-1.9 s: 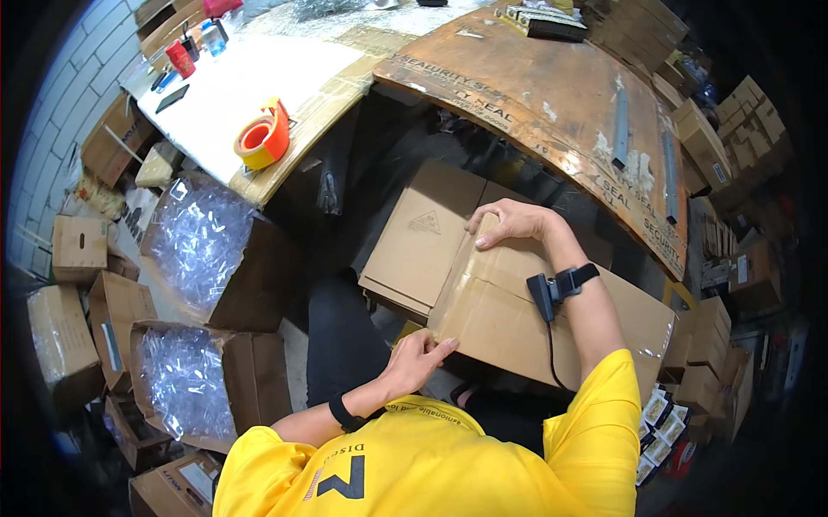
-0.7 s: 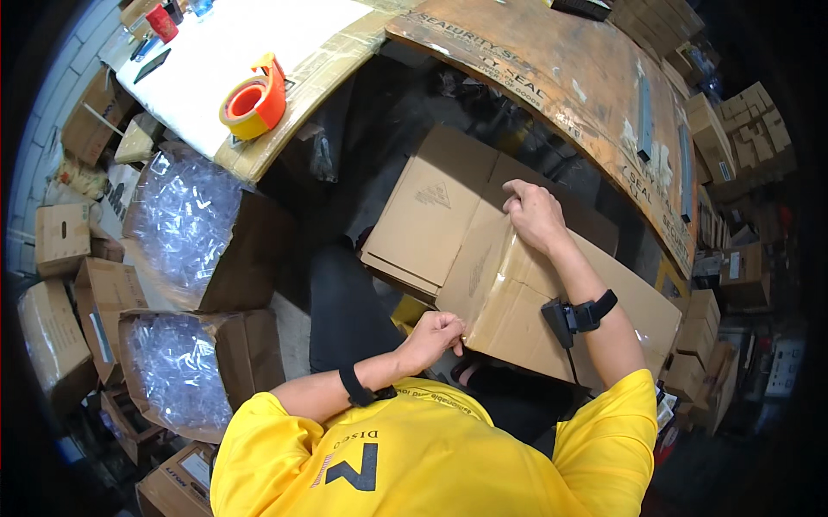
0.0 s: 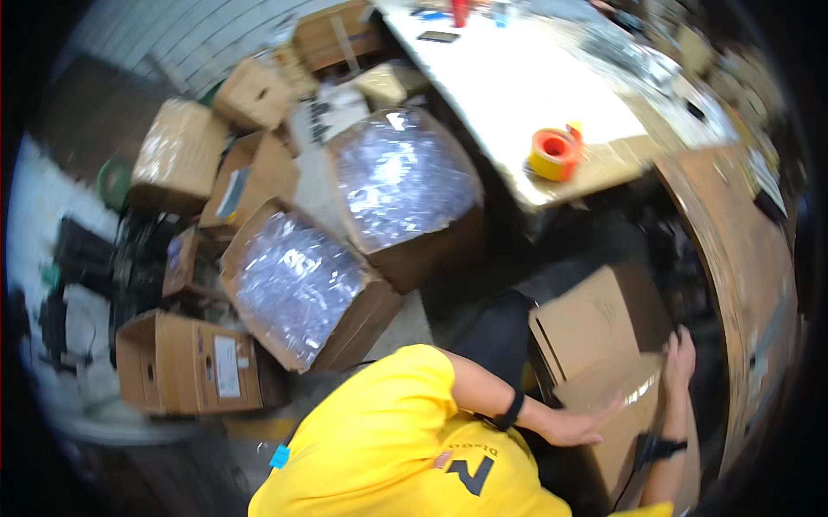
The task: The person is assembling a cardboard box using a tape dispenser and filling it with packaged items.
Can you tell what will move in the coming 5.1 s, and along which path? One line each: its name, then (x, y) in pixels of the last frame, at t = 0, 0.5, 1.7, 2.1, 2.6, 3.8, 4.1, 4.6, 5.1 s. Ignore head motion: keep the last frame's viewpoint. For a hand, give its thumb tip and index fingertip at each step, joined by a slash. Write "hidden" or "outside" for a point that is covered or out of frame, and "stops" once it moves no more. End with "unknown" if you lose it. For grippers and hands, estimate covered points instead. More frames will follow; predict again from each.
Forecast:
long brown cardboard box: (627, 420) (651, 461) (627, 451) (632, 457) (629, 438) (643, 479) (609, 383) (611, 385) (629, 360)
left hand: (597, 434)/(620, 396) (633, 400)/(638, 389) (680, 484)/(673, 481) (680, 487)/(676, 477) (686, 481)/(688, 465) (601, 339)/(597, 339) (591, 316)/(597, 327) (594, 369)/(593, 338) (544, 405)/(571, 371)
right hand: (673, 338)/(677, 329) outside outside (651, 514)/(668, 503) outside outside (545, 484)/(553, 474) (637, 484)/(640, 472) (607, 506)/(630, 493)

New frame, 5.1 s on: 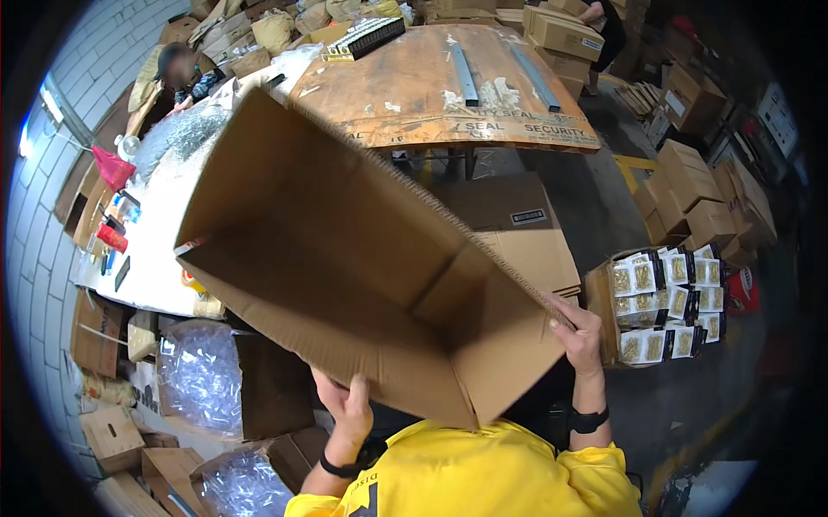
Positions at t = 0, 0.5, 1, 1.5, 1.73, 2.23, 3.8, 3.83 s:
long brown cardboard box: (375, 271) (423, 240) (416, 236) (441, 242) (384, 242) (405, 278) (407, 229) (407, 229)
left hand: (358, 377)/(336, 342) (370, 316)/(370, 279) (359, 294)/(361, 280) (393, 356)/(389, 327) (379, 371)/(380, 350) (433, 364)/(434, 349) (293, 176)/(299, 157) (292, 175)/(298, 157)
right hand: (552, 323)/(547, 294) (517, 359)/(514, 334) (505, 383)/(508, 351) (507, 375)/(508, 354) (520, 353)/(515, 330) (537, 236)/(536, 227) (601, 140)/(608, 162) (600, 138)/(608, 161)

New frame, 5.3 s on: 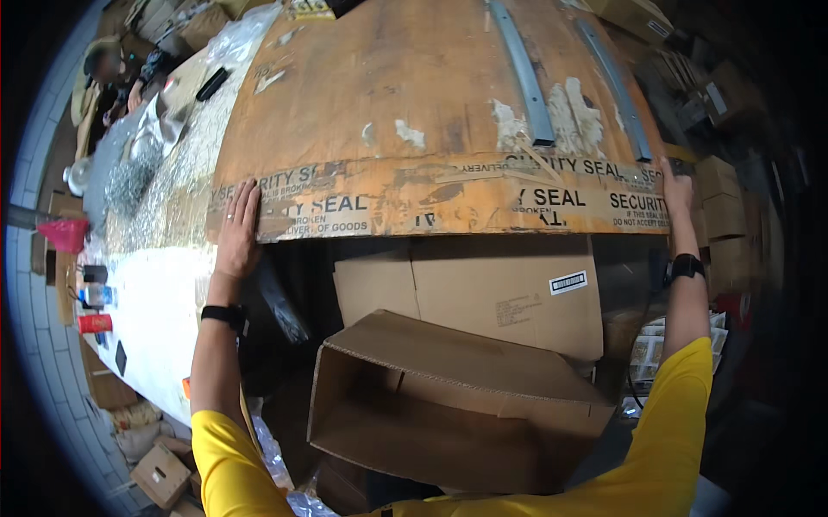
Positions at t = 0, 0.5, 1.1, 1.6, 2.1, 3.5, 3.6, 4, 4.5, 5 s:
long brown cardboard box: (453, 407) (453, 407) (437, 398) (470, 391) (478, 326) hidden hidden hidden hidden hidden
carton of clear plastic blisters: (306, 510) (306, 510) (306, 510) (306, 510) (306, 510) outside (312, 514) (313, 506) outside outside
left hand: (251, 229)/(256, 187) (270, 268)/(260, 217) (356, 443)/(356, 430) (407, 445)/(406, 427) (355, 493)/(364, 488) outside outside outside outside outside
right hand: (661, 155)/(670, 183) (658, 204)/(669, 192) (556, 399)/(554, 383) (607, 368)/(607, 355) (539, 287)/(538, 246) (284, 479)/(282, 474) (283, 470)/(280, 464) (286, 444)/(287, 442) (280, 476)/(278, 472) (277, 483)/(274, 479)

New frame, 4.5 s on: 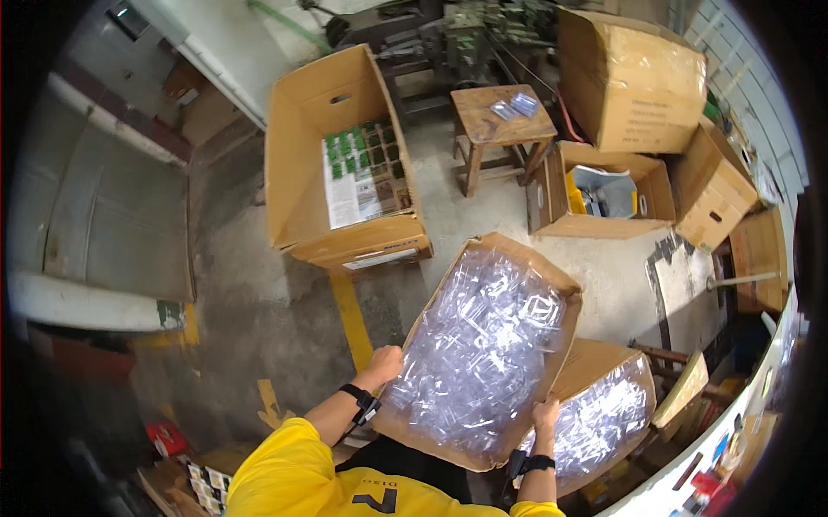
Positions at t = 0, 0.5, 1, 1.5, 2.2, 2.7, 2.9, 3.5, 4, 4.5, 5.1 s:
carton of clear plastic blisters: (476, 352) (462, 369) (409, 397) (310, 392) (221, 298) (247, 215) (257, 204) (261, 214) (261, 214) hidden hidden
left hand: (400, 360)/(399, 360) (390, 402)/(390, 404) (378, 456)/(377, 461) (340, 453)/(345, 458) (240, 366)/(243, 372) (236, 273)/(238, 281) (245, 256)/(246, 259) (259, 266)/(265, 268) (290, 318)/(296, 318) outside unknown
right hand: (537, 402)/(541, 398) (541, 398)/(545, 395) (506, 393)/(507, 392) (390, 343)/(387, 338) (277, 251)/(279, 250) (315, 221)/(320, 223) (321, 216)/(328, 219) (294, 342)/(300, 340) (322, 451)/(328, 448) (282, 463)/(285, 460) (261, 390)/(265, 388)

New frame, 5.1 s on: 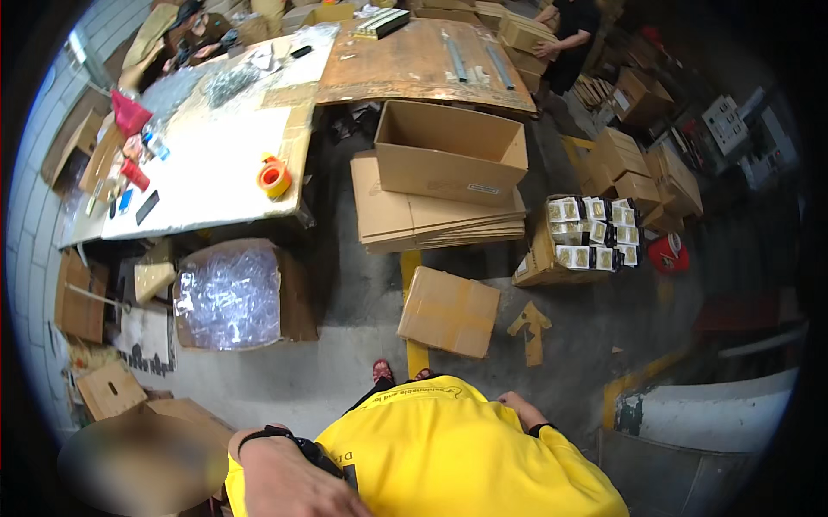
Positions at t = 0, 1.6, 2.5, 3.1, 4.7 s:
long brown cardboard box: (450, 153) (451, 153) (435, 179) (437, 179) (387, 190)
left hand: outside (403, 194)/(396, 204) (427, 166)/(426, 152) (424, 176)/(425, 157) (401, 222)/(385, 216)
right hand: (494, 408)/(493, 405) (518, 163)/(518, 156) (501, 206)/(506, 212) (500, 210)/(506, 216) (578, 275)/(593, 278)

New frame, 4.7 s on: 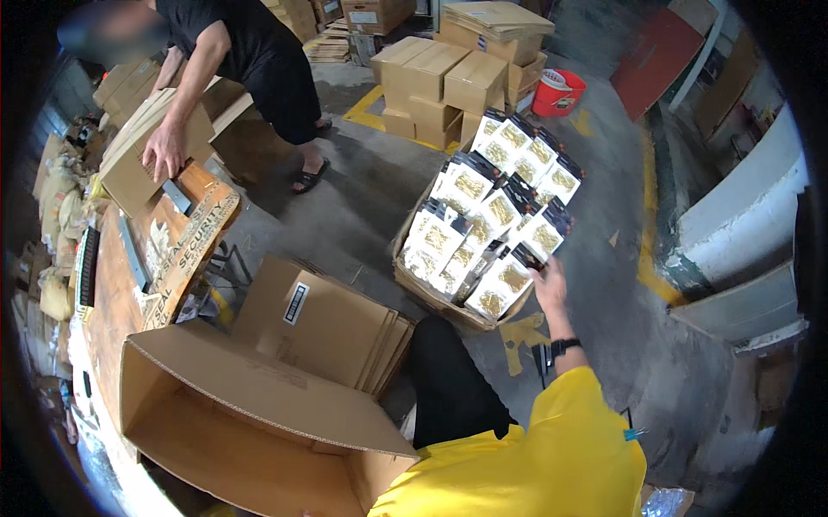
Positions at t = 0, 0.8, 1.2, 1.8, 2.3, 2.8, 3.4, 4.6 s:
long brown cardboard box: (265, 427) (262, 424) (260, 423) (261, 427) (263, 423) (202, 454) (244, 425) (253, 431)
bunch of carded brass hardware packs: (542, 234) (542, 234) (542, 234) (526, 220) (537, 216) (283, 432) (340, 473) (340, 429)
right hand: (528, 279)/(546, 259) (524, 276)/(541, 254) (514, 272)/(527, 247) (522, 224)/(557, 222) (543, 216)/(552, 207) (356, 433)/(343, 382) (363, 417)/(335, 391) (361, 432)/(330, 406)

